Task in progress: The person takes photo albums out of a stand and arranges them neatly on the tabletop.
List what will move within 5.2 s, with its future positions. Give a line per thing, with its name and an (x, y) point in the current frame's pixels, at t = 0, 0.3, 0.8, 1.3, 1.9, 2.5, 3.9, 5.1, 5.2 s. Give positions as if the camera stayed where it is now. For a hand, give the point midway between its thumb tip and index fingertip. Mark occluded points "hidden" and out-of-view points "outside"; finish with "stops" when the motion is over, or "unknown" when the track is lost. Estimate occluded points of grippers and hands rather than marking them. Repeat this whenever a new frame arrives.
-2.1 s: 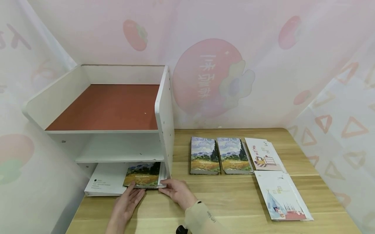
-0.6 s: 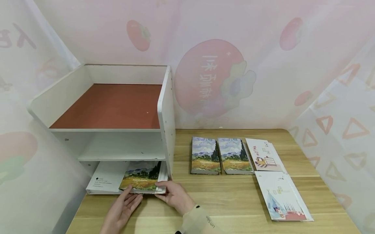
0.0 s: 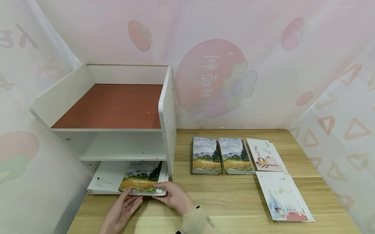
landscape painting cover photo album: (143, 177) (144, 177) (142, 179) (142, 181) (143, 181) (143, 181) (141, 184) (140, 190) (140, 190)
left hand: (125, 187) (115, 189) (114, 186) (117, 185) (118, 185) (118, 185) (119, 188) (118, 197) (118, 198)
right hand: (149, 184) (149, 184) (149, 188) (149, 191) (149, 192) (150, 191) (150, 193) (145, 201) (145, 201)

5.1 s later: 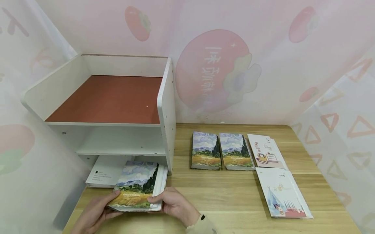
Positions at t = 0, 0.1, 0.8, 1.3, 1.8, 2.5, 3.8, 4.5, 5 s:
landscape painting cover photo album: (138, 185) (138, 185) (137, 190) (138, 191) (145, 192) (154, 197) (167, 197) (175, 196) (185, 192)
left hand: (116, 192) (116, 193) (115, 198) (116, 199) (124, 202) (127, 212) (140, 212) (149, 212) (163, 209)
right hand: (144, 196) (143, 197) (141, 202) (142, 205) (150, 204) (162, 204) (175, 203) (182, 202) (193, 199)

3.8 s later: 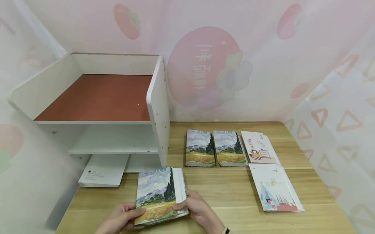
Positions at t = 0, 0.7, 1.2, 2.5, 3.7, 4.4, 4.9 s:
landscape painting cover photo album: (161, 194) (168, 194) (178, 190) (202, 185) (220, 185) (225, 185) (227, 187)
left hand: (133, 210) (142, 210) (157, 207) (186, 200) (201, 200) (203, 200) (204, 201)
right hand: (169, 201) (176, 199) (187, 196) (211, 195) (232, 194) (238, 194) (239, 195)

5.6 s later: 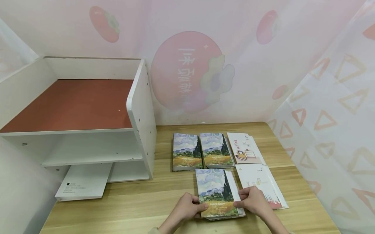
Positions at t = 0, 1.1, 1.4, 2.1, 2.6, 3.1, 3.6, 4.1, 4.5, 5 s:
left hand: (198, 207) (199, 206) (200, 206) (202, 207) (203, 206) (203, 205) (199, 200) (198, 200) (197, 198) (174, 193)
right hand: (230, 198) (228, 199) (229, 199) (226, 199) (225, 201) (224, 198) (226, 194) (227, 194) (227, 194) (216, 190)

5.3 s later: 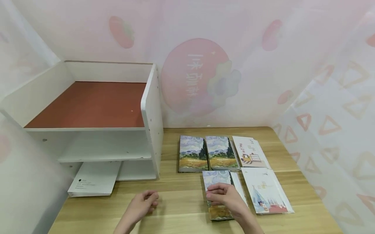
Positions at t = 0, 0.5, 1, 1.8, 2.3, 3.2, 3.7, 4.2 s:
left hand: (153, 192) (122, 195) (96, 188) (65, 180) (69, 179) (73, 182) (74, 184) (75, 185)
right hand: (203, 190) (182, 187) (168, 184) (155, 182) (143, 181) (135, 181) (120, 185) (116, 183)

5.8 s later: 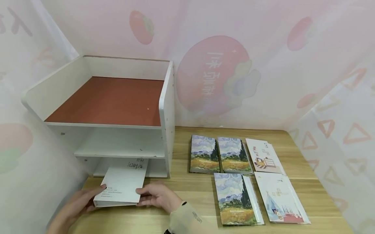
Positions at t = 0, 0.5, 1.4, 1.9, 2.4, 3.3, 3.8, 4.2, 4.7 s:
white photo album with text: (122, 181) (125, 183) (129, 194) (132, 196) (134, 196) (137, 201) (143, 199) (146, 201) (154, 202)
left hand: (102, 191) (105, 193) (105, 205) (109, 210) (110, 210) unknown
right hand: (133, 191) (137, 193) (140, 205) (144, 209) (146, 210) (150, 204) (156, 202) (160, 203) (166, 202)

